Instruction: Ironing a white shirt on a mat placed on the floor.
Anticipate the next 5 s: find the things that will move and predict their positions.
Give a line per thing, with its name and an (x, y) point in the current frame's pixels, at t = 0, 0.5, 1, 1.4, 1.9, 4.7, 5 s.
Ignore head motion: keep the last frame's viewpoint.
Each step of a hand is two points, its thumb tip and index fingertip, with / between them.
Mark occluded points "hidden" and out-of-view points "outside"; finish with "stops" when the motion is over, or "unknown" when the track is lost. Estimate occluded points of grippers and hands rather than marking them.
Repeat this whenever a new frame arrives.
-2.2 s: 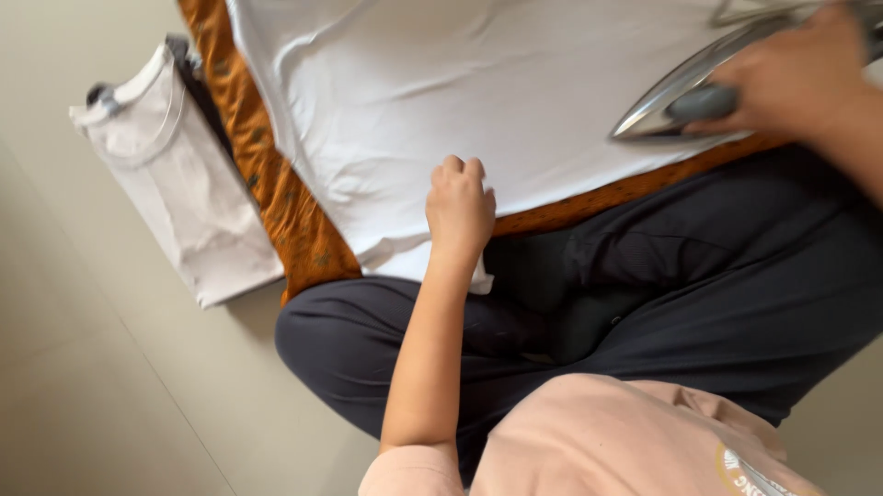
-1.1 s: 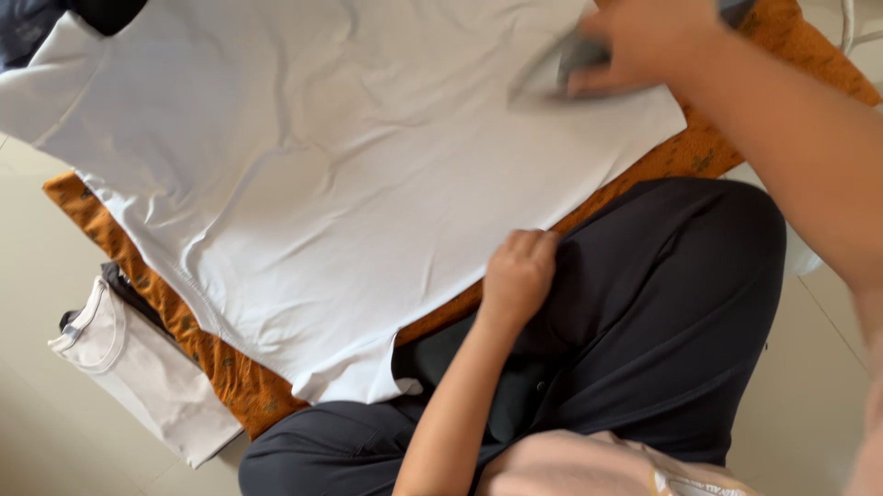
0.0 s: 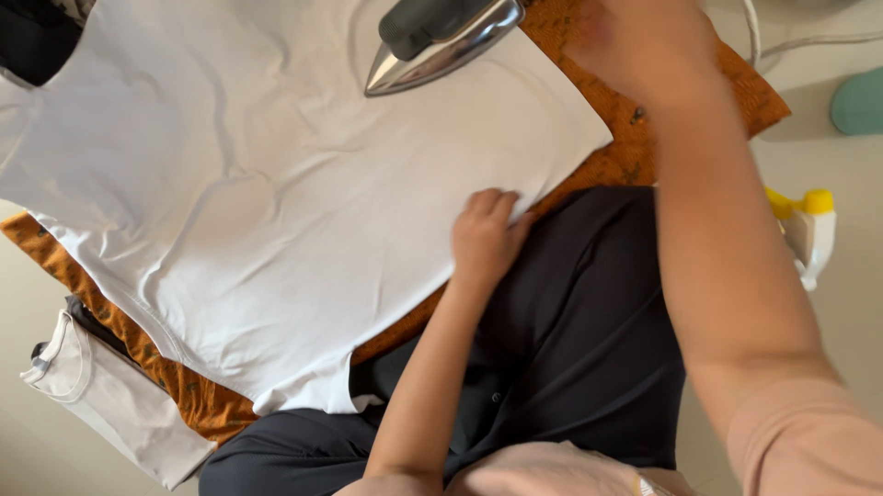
grey and chrome corded iron: (448, 34) (448, 34) (459, 43) (556, 142) (548, 57) (261, 242) (269, 266)
white T-shirt: (304, 179) (315, 171) (374, 235) stops
left hand: (526, 215)/(516, 196) (507, 220)/(519, 203) (508, 242)/(502, 243) (449, 254)/(447, 260) (422, 272)/(411, 260) (264, 365)/(246, 359) (229, 384)/(214, 383)
right hand: (582, 42)/(594, 16) (613, 123)/(628, 119) (432, 42)/(458, 16) (523, 208)/(550, 166) (500, 86)/(550, 47) (249, 266)/(248, 253) unknown

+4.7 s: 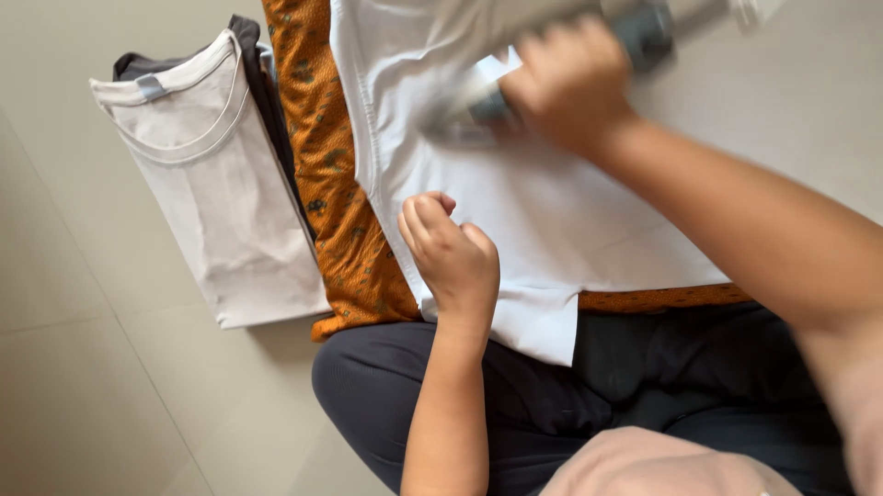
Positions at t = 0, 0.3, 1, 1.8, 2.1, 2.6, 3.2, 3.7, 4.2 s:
grey and chrome corded iron: (545, 80) (521, 116) (471, 191) (624, 139) outside (624, 208) outside outside outside
left hand: (452, 227)/(445, 211) (399, 227)/(395, 219) (369, 226)/(370, 219) (530, 219)/(535, 231) (605, 250)/(614, 260) (507, 205)/(518, 213) (662, 245)/(683, 235) (727, 259)/(735, 248) (748, 264)/(766, 257)

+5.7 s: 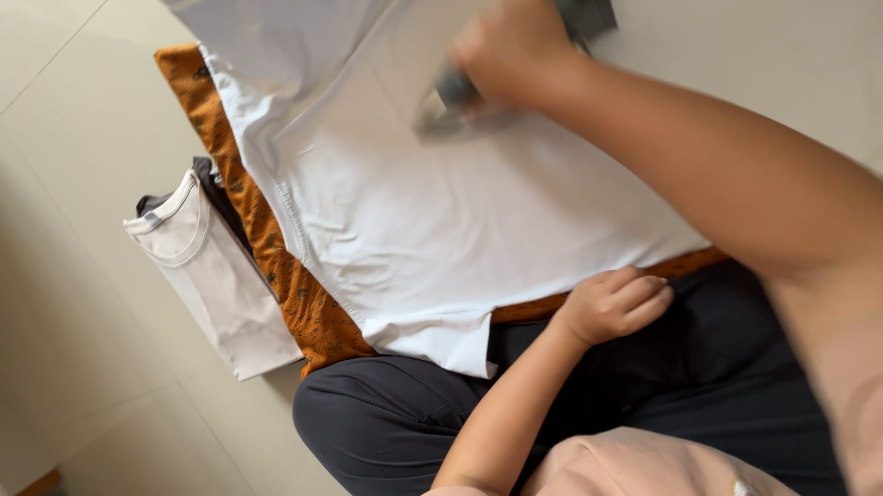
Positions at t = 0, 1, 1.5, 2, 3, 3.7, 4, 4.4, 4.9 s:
grey and chrome corded iron: (513, 69) outside outside outside outside (752, 15) outside (762, 39) (665, 49)
white T-shirt: (490, 158) (490, 158) (490, 158) (504, 108) (552, 142) (562, 152) stops
left hand: (658, 287)/(665, 291) (614, 265)/(622, 248) (513, 288)/(515, 274) (437, 273)/(441, 268) (538, 216)/(521, 194) outside outside (408, 60)/(398, 37) (390, 62)/(381, 65)
right hand: (475, 105)/(481, 71) (824, 201)/(864, 159) unknown

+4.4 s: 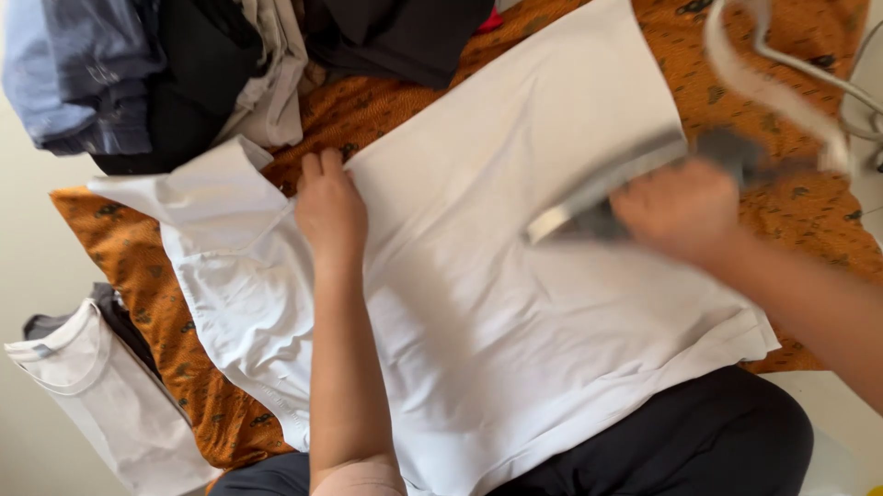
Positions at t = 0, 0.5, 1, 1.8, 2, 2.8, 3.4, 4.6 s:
grey and chrome corded iron: (642, 190) (565, 188) (477, 103) (407, 166) (402, 154) (279, 220) (338, 233) (289, 261)
white T-shirt: (483, 262) (483, 262) (483, 262) (483, 262) (483, 262) (440, 259) (434, 252) (356, 265)
left hand: (348, 174)/(338, 156) (332, 174)/(324, 175) (319, 221)/(321, 211) (284, 271)/(275, 268) (255, 253)/(235, 265) (283, 320)/(273, 327) (314, 345)/(307, 344) (251, 331)/(256, 336)
right hand: (597, 220)/(638, 204) (549, 221)/(562, 201) (446, 149)/(471, 104) (399, 206)/(404, 177) (390, 198)/(400, 164) (276, 244)/(274, 225) (308, 229)/(338, 197) (291, 257)/(278, 220)

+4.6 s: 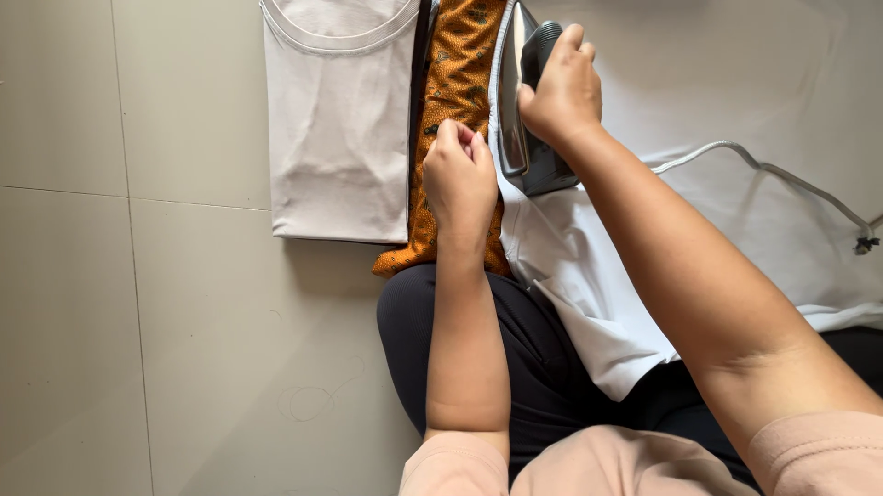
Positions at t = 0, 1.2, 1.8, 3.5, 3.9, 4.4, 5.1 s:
grey and chrome corded iron: (541, 99) (658, 181) (678, 165) hidden (661, 191) (813, 97) outside
white T-shirt: (697, 172) (714, 218) (723, 226) (691, 194) (720, 230) stops
left hand: (477, 134)/(471, 143) (482, 152)/(467, 154) (529, 162)/(529, 146) (500, 156)/(488, 137) (579, 127)/(570, 114) (648, 172)/(663, 141) (796, 299)/(819, 297)
right hand: (531, 96)/(574, 51) (592, 210)/(629, 189) (619, 180)/(663, 174) unknown

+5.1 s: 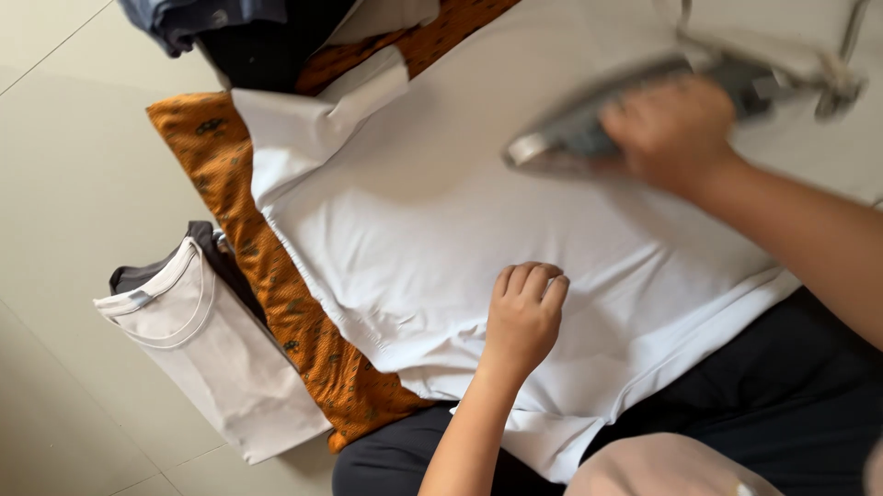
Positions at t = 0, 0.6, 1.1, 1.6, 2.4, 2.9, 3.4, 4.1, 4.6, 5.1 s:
grey and chrome corded iron: (642, 117) (697, 176) outside (834, 124) hidden hidden hidden hidden (816, 79) (816, 79)
white T-shirt: (552, 220) (552, 220) (552, 220) (552, 220) (539, 226) (523, 234) (509, 180) (495, 185) (464, 189) (437, 156)
left hand: (549, 292)/(561, 279) (601, 251)/(610, 247) (636, 267)/(653, 258) (658, 340)/(653, 306) (568, 374)/(565, 362) (392, 473)/(396, 470) (299, 322)/(299, 308) (336, 400)/(327, 400) (316, 375)/(315, 377) (316, 374)/(311, 386)
right hand: (586, 155)/(624, 130) (639, 194)/(674, 175) (678, 39)/outside (809, 94)/outside (776, 252)/(763, 244) unknown

